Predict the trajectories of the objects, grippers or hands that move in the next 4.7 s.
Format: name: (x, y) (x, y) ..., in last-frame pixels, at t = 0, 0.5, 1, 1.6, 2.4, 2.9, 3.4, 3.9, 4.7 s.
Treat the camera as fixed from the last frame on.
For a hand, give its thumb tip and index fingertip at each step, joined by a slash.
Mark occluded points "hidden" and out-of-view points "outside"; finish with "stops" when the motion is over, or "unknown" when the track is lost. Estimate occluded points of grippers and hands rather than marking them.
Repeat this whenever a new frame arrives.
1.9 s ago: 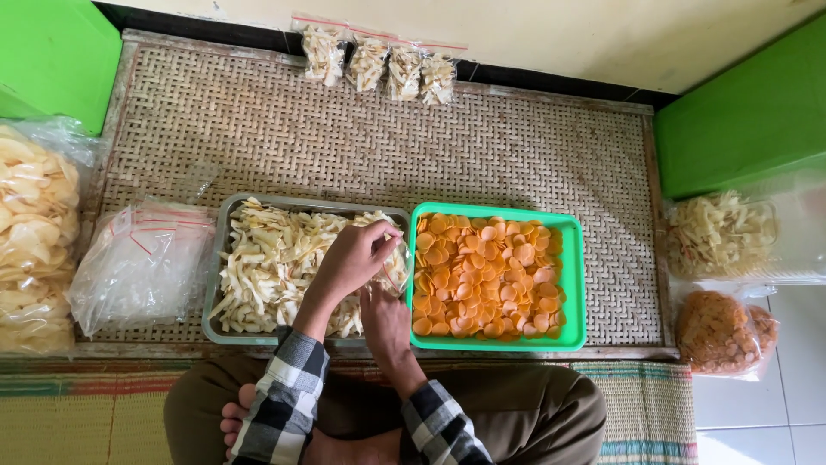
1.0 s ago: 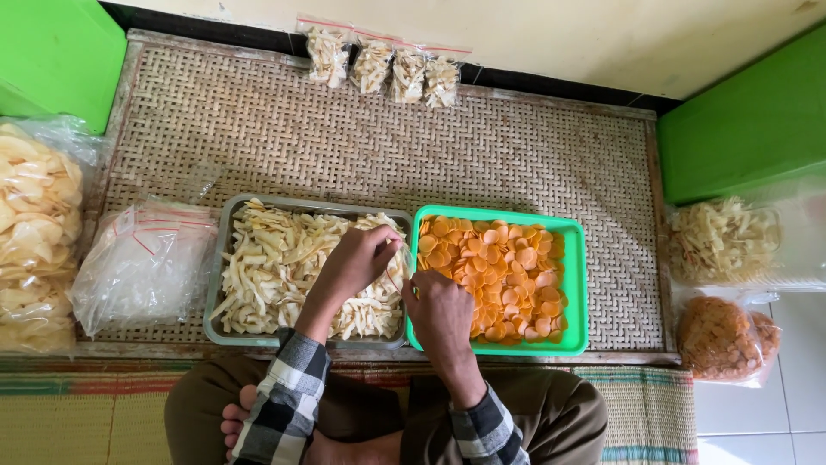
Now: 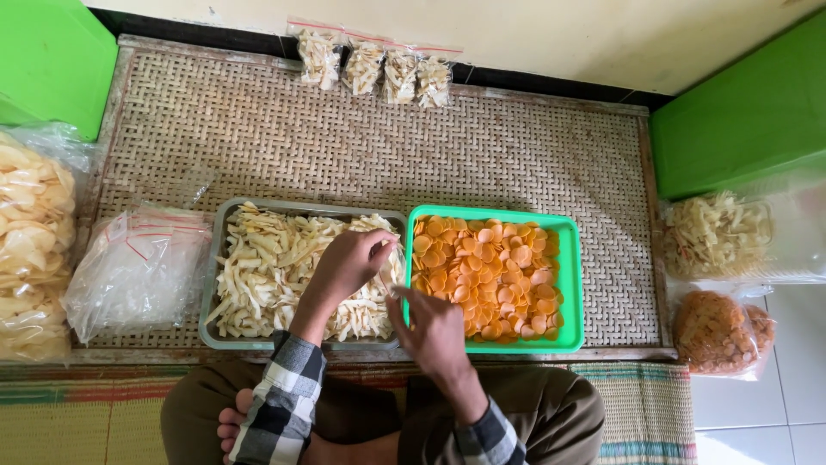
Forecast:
right hand: (388, 302)/(389, 292) (365, 312)/(360, 297) (369, 313)/(370, 313) (405, 267)/(405, 267) (400, 295)/(401, 308) (351, 313)/(348, 302) (335, 306)/(343, 304) (341, 307)/(345, 305) (417, 288)/(419, 288)

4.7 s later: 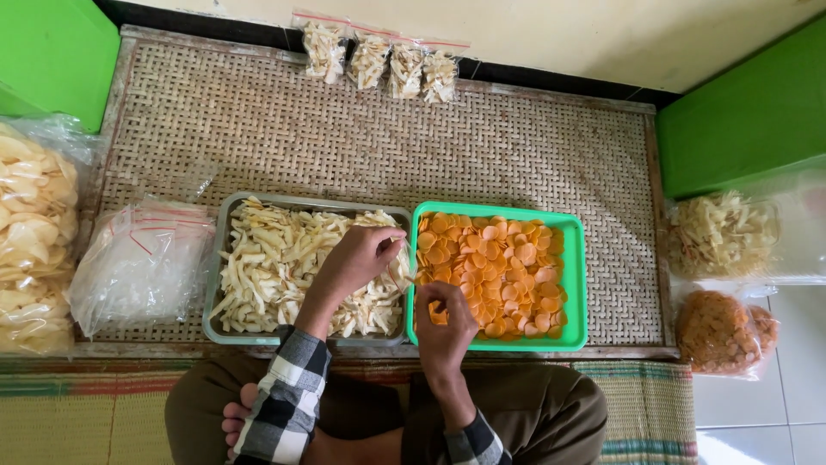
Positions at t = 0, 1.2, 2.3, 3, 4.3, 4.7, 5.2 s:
right hand: (422, 287)/(424, 288) (351, 311)/(356, 309) (407, 273)/(410, 277) (392, 303)/(394, 281) (339, 299)/(346, 300) (347, 306)/(358, 297) (385, 308)/(392, 298)

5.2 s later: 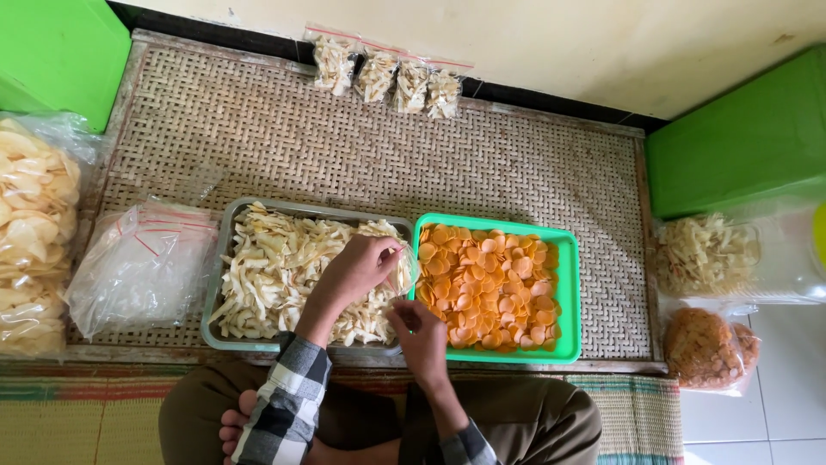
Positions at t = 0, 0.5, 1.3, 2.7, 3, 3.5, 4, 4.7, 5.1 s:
pale chip strip: hidden hidden hidden hidden hidden hidden (404, 315) (413, 271) (408, 269)
right hand: (386, 314)/(392, 305) (417, 276)/(424, 277) (372, 323)/(373, 306) (394, 309)/(405, 292) (410, 299)/(412, 293) (373, 327)/(374, 316) (398, 327)/(397, 326) (415, 279)/(413, 279) (411, 275)/(410, 277)

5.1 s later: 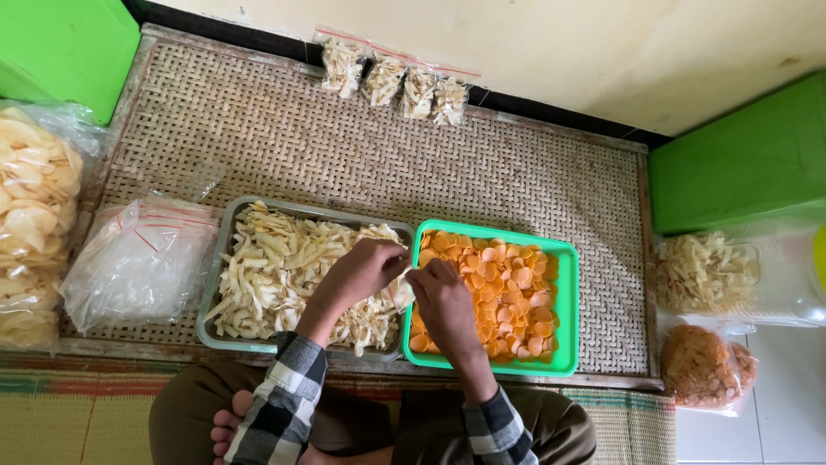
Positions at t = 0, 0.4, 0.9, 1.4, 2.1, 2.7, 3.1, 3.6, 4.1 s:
pale chip strip: hidden hidden hidden hidden hidden hidden (405, 321) (402, 290) hidden
right hand: (410, 278)/(409, 279) (384, 326)/(397, 301) (406, 327)/(412, 318) (364, 360)/(372, 352) (369, 339)/(373, 348) (381, 342)/(377, 340) (407, 339)/(404, 339) (414, 294)/(412, 298) (404, 295)/(408, 284)

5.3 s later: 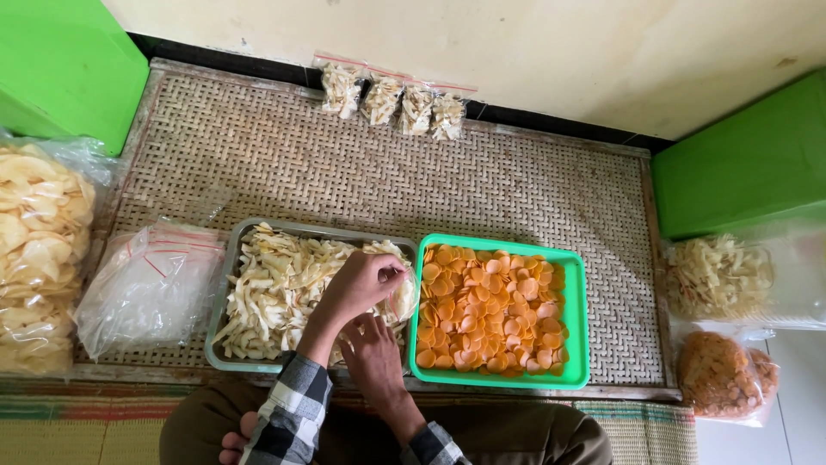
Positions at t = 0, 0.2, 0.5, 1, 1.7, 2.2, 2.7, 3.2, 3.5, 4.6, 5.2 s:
right hand: (343, 337)/(346, 324) (351, 330)/(353, 325) (367, 334)/(365, 330) (395, 351)/(393, 348) (400, 316)/(404, 304) (399, 338)/(399, 334) (358, 315)/(354, 303) (360, 329)/(364, 327) (394, 352)/(392, 344) (389, 361)/(384, 355) (345, 320)/(348, 307)

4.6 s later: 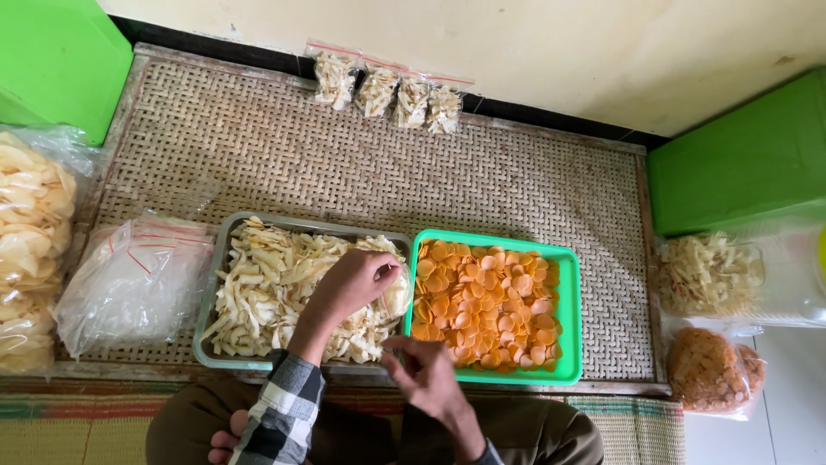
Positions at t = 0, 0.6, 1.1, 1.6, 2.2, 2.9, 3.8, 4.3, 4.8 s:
long pale chip strip: hidden hidden hidden (418, 310) (405, 290) hidden hidden hidden hidden
left hand: (398, 272)/(400, 270) (400, 270)/(400, 264) (396, 271)/(398, 266) (398, 270)/(401, 266) (401, 275)/(399, 277) (399, 276)/(398, 276) (400, 272)/(402, 266) (389, 279)/(395, 278) (388, 275)/(387, 280)
right hand: (385, 357)/(380, 351) (340, 315)/(343, 301) (362, 320)/(362, 316) (428, 333)/(426, 336) (397, 307)/(397, 304) (423, 298)/(412, 281) (329, 346)/(333, 343) (347, 328)/(345, 327) (326, 372)/(319, 365)

